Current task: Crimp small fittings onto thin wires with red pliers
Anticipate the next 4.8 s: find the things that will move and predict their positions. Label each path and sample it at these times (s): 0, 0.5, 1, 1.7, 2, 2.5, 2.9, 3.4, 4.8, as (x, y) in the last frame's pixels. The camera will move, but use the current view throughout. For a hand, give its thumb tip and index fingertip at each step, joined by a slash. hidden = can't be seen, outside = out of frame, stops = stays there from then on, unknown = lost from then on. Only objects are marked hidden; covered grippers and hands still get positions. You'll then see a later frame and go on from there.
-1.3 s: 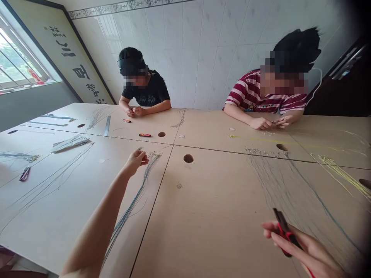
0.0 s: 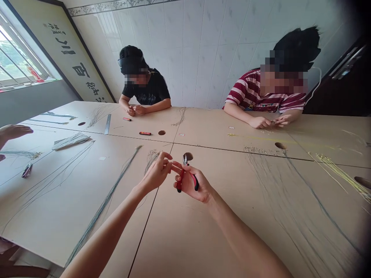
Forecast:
red and black pliers: (187, 171) (196, 160) (229, 130) (339, 95) (257, 140) (234, 155) (240, 153) stops
thin grey wire: (170, 164) (166, 170) (163, 176) (213, 150) (213, 148) (214, 160) (221, 160) (217, 152) (232, 186)
left hand: (171, 164)/(170, 162) (167, 172)/(168, 176) (162, 177)/(162, 181) (163, 176)/(162, 180) (187, 153)/(188, 153) (218, 154)/(234, 153) (213, 153)/(211, 165) (211, 149)/(210, 158) (228, 157)/(229, 153)
right hand: (181, 165)/(175, 163) (192, 155)/(188, 153) (225, 124)/(218, 121) (320, 91)/(305, 86) (250, 138)/(239, 135) (228, 154)/(217, 156) (233, 152)/(225, 155) (230, 150)/(224, 152) (228, 152)/(228, 161)

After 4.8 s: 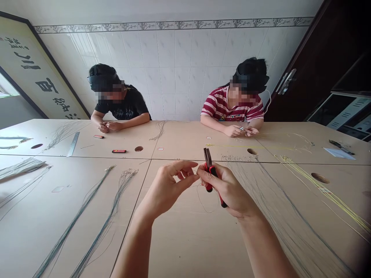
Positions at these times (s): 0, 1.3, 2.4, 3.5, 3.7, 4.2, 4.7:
left hand: (199, 175)/(201, 170) (193, 177)/(199, 164) (195, 173)/(197, 160) (202, 176)/(204, 169) (202, 175)/(205, 172) (198, 170)/(200, 174) (194, 167)/(197, 171)
right hand: (198, 169)/(201, 179) (199, 168)/(201, 176) (196, 168)/(199, 175) (200, 169)/(200, 171) (201, 169)/(199, 170) (201, 165)/(200, 167) (197, 167)/(198, 171)

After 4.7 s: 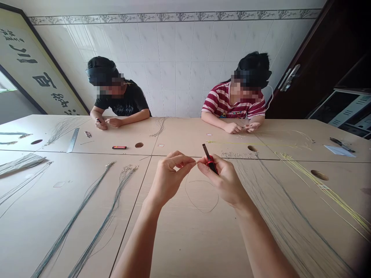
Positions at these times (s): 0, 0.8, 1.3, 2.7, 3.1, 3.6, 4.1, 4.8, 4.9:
red and black pliers: (210, 161) (210, 161) (208, 163) (207, 166) (212, 163) (215, 161) (217, 163) (220, 159) (215, 159)
thin grey wire: (205, 212) (204, 208) (203, 208) (202, 207) (202, 205) (201, 205) (201, 206) (194, 153) (187, 151)
left hand: (195, 164)/(198, 167) (196, 164)/(197, 167) (195, 164)/(194, 170) (194, 167)/(194, 176) (192, 167)/(193, 174) (198, 170)/(199, 177) (199, 169)/(200, 153) (186, 161)/(183, 174) (172, 153)/(168, 163)
right hand: (198, 163)/(199, 167) (199, 162)/(200, 168) (196, 164)/(198, 169) (196, 167)/(199, 172) (201, 165)/(204, 172) (202, 164)/(206, 171) (204, 163)/(207, 170) (217, 150)/(220, 154) (212, 152)/(214, 156)

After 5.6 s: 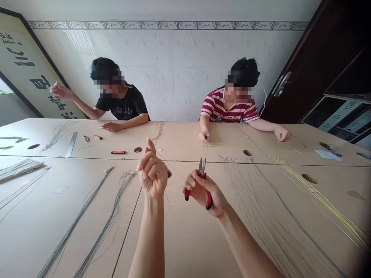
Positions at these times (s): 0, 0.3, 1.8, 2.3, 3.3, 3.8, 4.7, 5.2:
red and black pliers: (201, 178) (201, 182) (197, 176) (201, 177) (215, 173) (214, 173) (211, 174) (209, 175)
thin grey wire: (173, 170) (170, 171) (175, 180) (186, 178) (200, 171) (200, 171) (199, 171) (197, 171)
left hand: (149, 151)/(144, 141) (138, 150)/(138, 140) (154, 157)/(157, 152) (185, 162)/(192, 172) (196, 170)/(197, 174) (200, 170)/(197, 175) (198, 169)/(196, 175) (196, 169)/(193, 175)
right hand: (195, 175)/(196, 181) (195, 180)/(197, 187) (192, 173)/(194, 177) (193, 175)/(194, 182) (204, 170)/(205, 175) (204, 171)/(205, 175) (202, 171)/(203, 175) (201, 173)/(201, 176)

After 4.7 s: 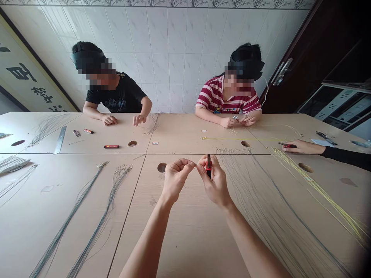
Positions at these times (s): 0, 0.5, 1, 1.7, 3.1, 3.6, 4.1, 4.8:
red and black pliers: (209, 167) (206, 168) (202, 170) (201, 172) (202, 171) (205, 173) (206, 177) (205, 181)
thin grey wire: (195, 164) (193, 165) (184, 158) (187, 162) (187, 161) (184, 169) (184, 171) (183, 177)
left hand: (194, 162)/(192, 168) (192, 163)/(190, 169) (181, 159)/(180, 165) (184, 162)/(184, 168) (186, 162)/(186, 164) (177, 173)/(177, 178) (168, 155)/(164, 164) (175, 155)/(168, 164)
right hand: (199, 164)/(200, 168) (197, 166)/(198, 170) (197, 171)/(201, 176) (199, 176)/(205, 180) (203, 176)/(204, 180) (205, 177)/(207, 182) (209, 182)/(211, 186) (213, 182)/(213, 186)

